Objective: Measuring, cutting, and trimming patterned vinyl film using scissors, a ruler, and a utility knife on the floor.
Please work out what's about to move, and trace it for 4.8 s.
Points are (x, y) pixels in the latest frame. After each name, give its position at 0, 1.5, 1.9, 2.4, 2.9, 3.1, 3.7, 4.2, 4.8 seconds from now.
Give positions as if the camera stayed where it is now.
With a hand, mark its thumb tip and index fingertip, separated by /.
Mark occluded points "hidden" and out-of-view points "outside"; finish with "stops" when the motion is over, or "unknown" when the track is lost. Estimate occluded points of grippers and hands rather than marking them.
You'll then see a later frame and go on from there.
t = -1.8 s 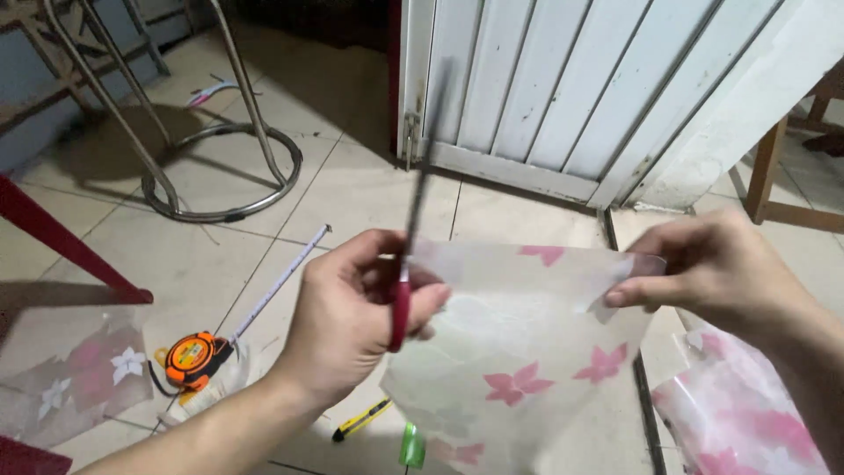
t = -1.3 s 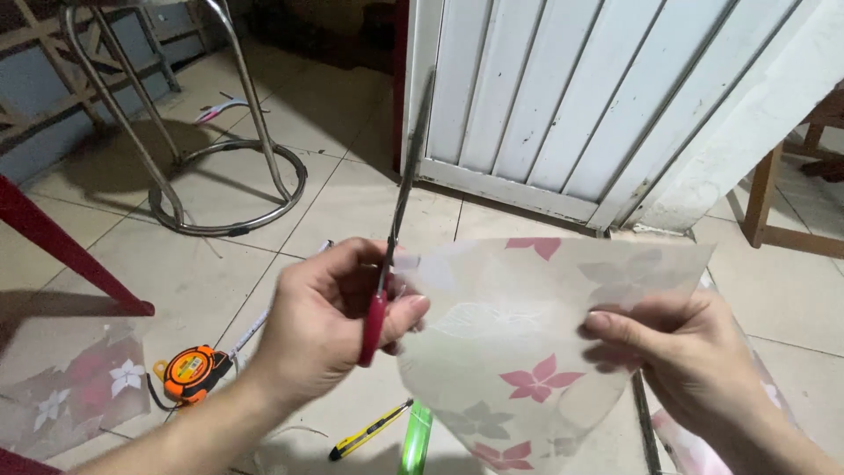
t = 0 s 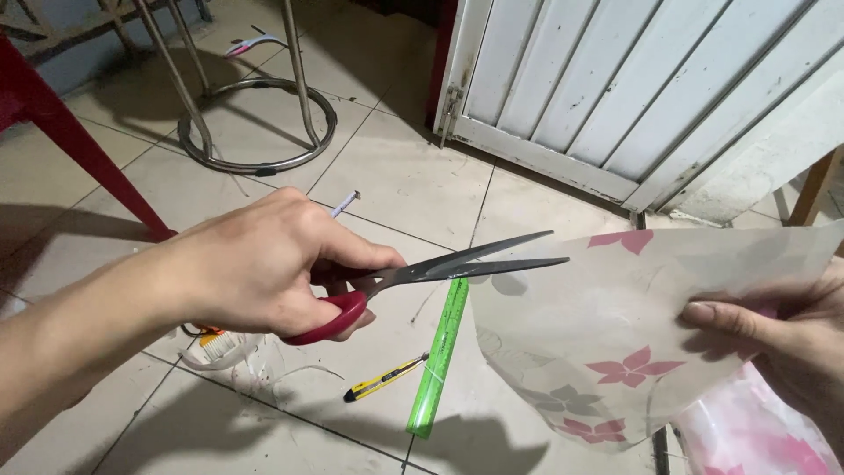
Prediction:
red-handled scissors: (414, 273) (427, 271) (431, 271) (431, 268) (433, 268) (436, 268) (443, 265) stops
floral vinyl film sheet: (626, 330) (638, 335) stops
left hand: (336, 302)/(385, 293) (344, 291)/(419, 269) (347, 290)/(423, 271) (357, 289)/(427, 263) (357, 287)/(429, 262) (358, 285)/(433, 262) (364, 287)/(429, 268) (376, 283)/(437, 267) (379, 287)/(438, 269)
right hand: (695, 312)/(700, 299) (720, 314)/(715, 306) (724, 316)/(717, 308) (732, 316)/(724, 306) (731, 316)/(725, 309) (737, 322)/(724, 308) (744, 319)/(724, 307) (727, 313)/(719, 305) (722, 317)/(715, 305)

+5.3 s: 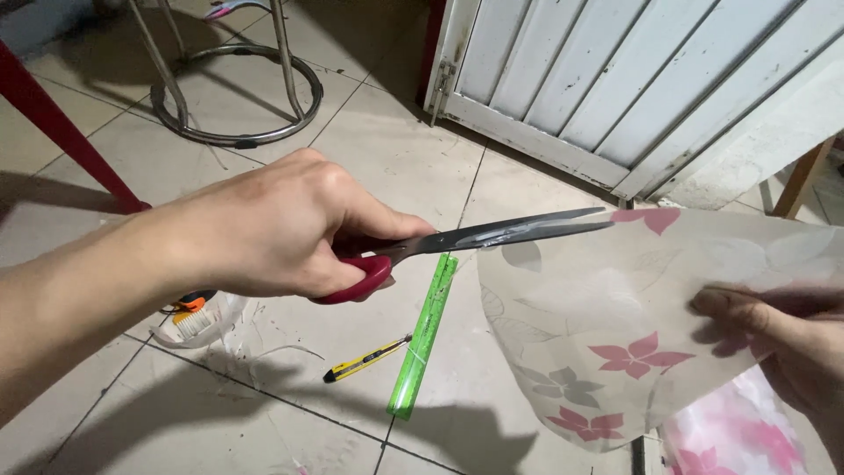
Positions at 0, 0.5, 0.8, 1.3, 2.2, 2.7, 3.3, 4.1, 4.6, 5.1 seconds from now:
red-handled scissors: (439, 241) (438, 245) (445, 247) (445, 246) (454, 249) (462, 249) (469, 250) (475, 251) (487, 251) (493, 250)
left hand: (365, 267)/(428, 263) (362, 267)/(439, 259) (374, 271)/(434, 252) (373, 268)/(434, 266) (385, 272)/(450, 258) (390, 275)/(455, 256) (394, 271)/(467, 268) (400, 273)/(470, 267) (403, 273)/(471, 267) (403, 268)/(475, 254)
right hand: (713, 305)/(703, 293) (708, 306)/(700, 295) (706, 306)/(701, 291) (705, 304)/(701, 290) (691, 305)/(692, 306) (689, 314)/(685, 306) (681, 309)/(679, 300) (676, 311)/(673, 305) (674, 310)/(674, 308) (670, 311)/(667, 300)

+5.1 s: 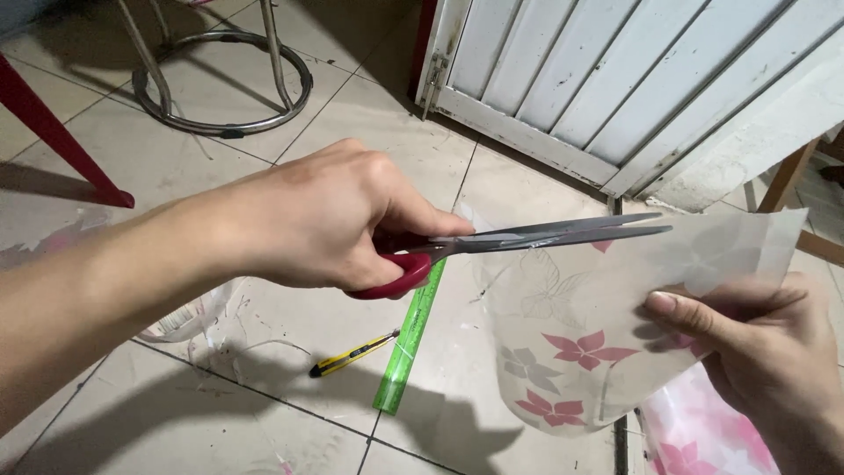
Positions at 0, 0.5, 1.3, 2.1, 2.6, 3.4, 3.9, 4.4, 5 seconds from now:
red-handled scissors: (483, 243) (490, 239) (508, 238) (510, 233) (454, 186) (434, 181) (453, 262) (465, 259) (324, 279)
floral vinyl film sheet: (604, 313) (602, 311) (607, 307) (605, 311) (611, 332) (572, 317) (604, 355) (585, 379) (573, 396)
left hand: (390, 260)/(464, 247) (386, 262)/(432, 267) (413, 258)/(472, 255) (416, 252)/(426, 267) (477, 276)/(494, 190) (461, 256)/(458, 208) (355, 263)/(434, 215) (373, 253)/(449, 222) (306, 311)/(304, 287)
right hand: (657, 307)/(654, 296) (655, 303)/(655, 301) (653, 299)/(660, 311) (651, 300)/(656, 305) (693, 309)/(689, 303) (704, 289)/(690, 287) (673, 326)/(671, 320) (689, 338)/(689, 319) (530, 310)/(530, 297)

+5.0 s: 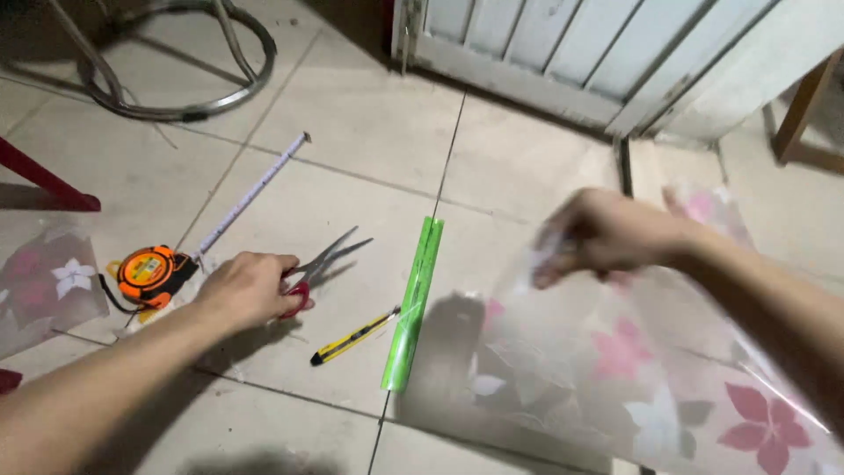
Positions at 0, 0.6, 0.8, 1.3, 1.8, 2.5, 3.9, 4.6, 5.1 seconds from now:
floral vinyl film sheet: (593, 363) (547, 365) (542, 366) (552, 364) stops
green plastic ruler: (414, 303) (414, 303) (417, 296) (457, 285) (481, 319) (469, 311) (472, 312) stops
yellow utility knife: (355, 336) (355, 336) (355, 336) (355, 336) (366, 332) (344, 239) (459, 296) (469, 291) (463, 313)
left hand: (298, 305)/(293, 279) (326, 282)/(327, 270) (410, 377)/(404, 333) (440, 363)/(434, 320) (370, 363)/(369, 340) (342, 255)/(333, 256) (461, 312)/(446, 313) (469, 324)/(457, 310) (462, 344)/(450, 328)
right hand: (539, 281)/(539, 266) (468, 356)/(481, 301) (467, 350)/(481, 298) (484, 326)/(500, 284) (459, 338)/(483, 291) (456, 336)/(469, 280) (465, 328)/(478, 301) stops

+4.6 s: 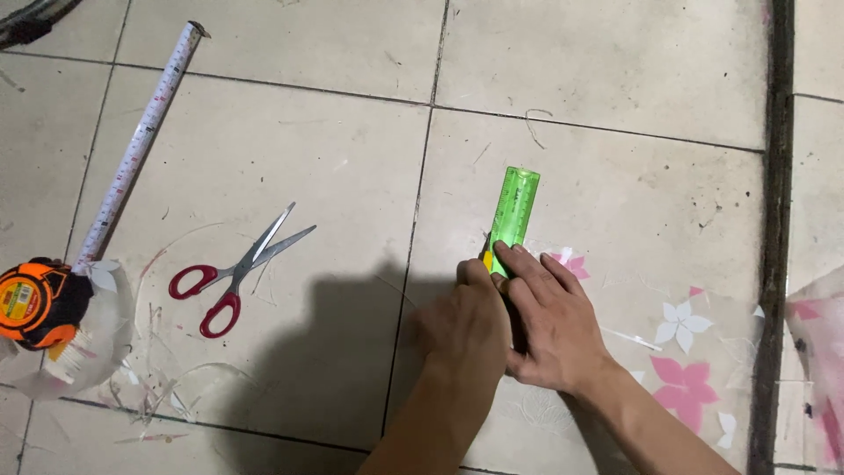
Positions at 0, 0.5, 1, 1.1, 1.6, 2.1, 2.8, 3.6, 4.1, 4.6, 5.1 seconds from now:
floral vinyl film sheet: (612, 356) (612, 356) (612, 356) (612, 356) (612, 356) (612, 356) (612, 356) (640, 337) (677, 473) outside outside
green plastic ruler: (494, 301) (498, 302) (497, 296) (497, 297) (497, 298) (493, 301) (505, 327) (400, 334) hidden hidden hidden
yellow utility knife: (484, 270) (477, 303) (479, 300) (470, 338) (482, 300) (473, 311) (316, 347) stops
left hand: (487, 315)/(469, 293) (478, 344)/(461, 319) (485, 330)/(465, 311) (471, 375)/(454, 358) (470, 319)/(466, 305) (461, 343)/(460, 331) (416, 345)/(396, 308) (417, 334)/(406, 315) unknown
right hand: (492, 342)/(499, 291) (488, 341)/(501, 286) (486, 342)/(500, 287) (480, 338)/(501, 286) (479, 339)/(499, 287) (488, 343)/(499, 286) (526, 283)/(566, 249) (722, 283)/(809, 344) unknown

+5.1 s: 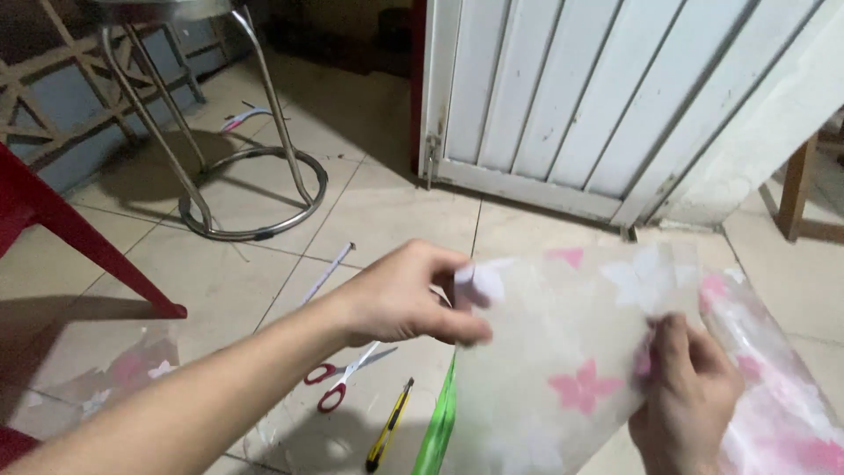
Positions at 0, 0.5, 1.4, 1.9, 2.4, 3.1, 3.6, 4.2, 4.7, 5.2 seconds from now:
floral vinyl film sheet: (567, 359) (525, 308) (469, 364) (483, 335) (495, 343) (503, 358) (537, 369) (548, 379) (547, 420) (539, 401)
green plastic ruler: (438, 429) (438, 429) (438, 429) (438, 429) (438, 429) (438, 429) (438, 429) (438, 429) (438, 429) (471, 363)
left hand: (487, 336)/(486, 309) (460, 321)/(458, 282) (394, 298)/(378, 240) (363, 354)/(339, 278) (373, 373)/(349, 298) (379, 382)/(358, 313) (416, 416)/(424, 366) (442, 428)/(438, 347) (493, 461)/(486, 437) (464, 453)/(447, 403)
right hand: (677, 315)/(654, 327) (589, 343)/(604, 304) (620, 404)/(580, 267) (596, 427)/(623, 268) (709, 400)/(673, 247) (695, 408)/(774, 245) (693, 297)/(748, 241) (671, 299)/(678, 286) (602, 339)/(611, 325) (517, 421)/(516, 371)

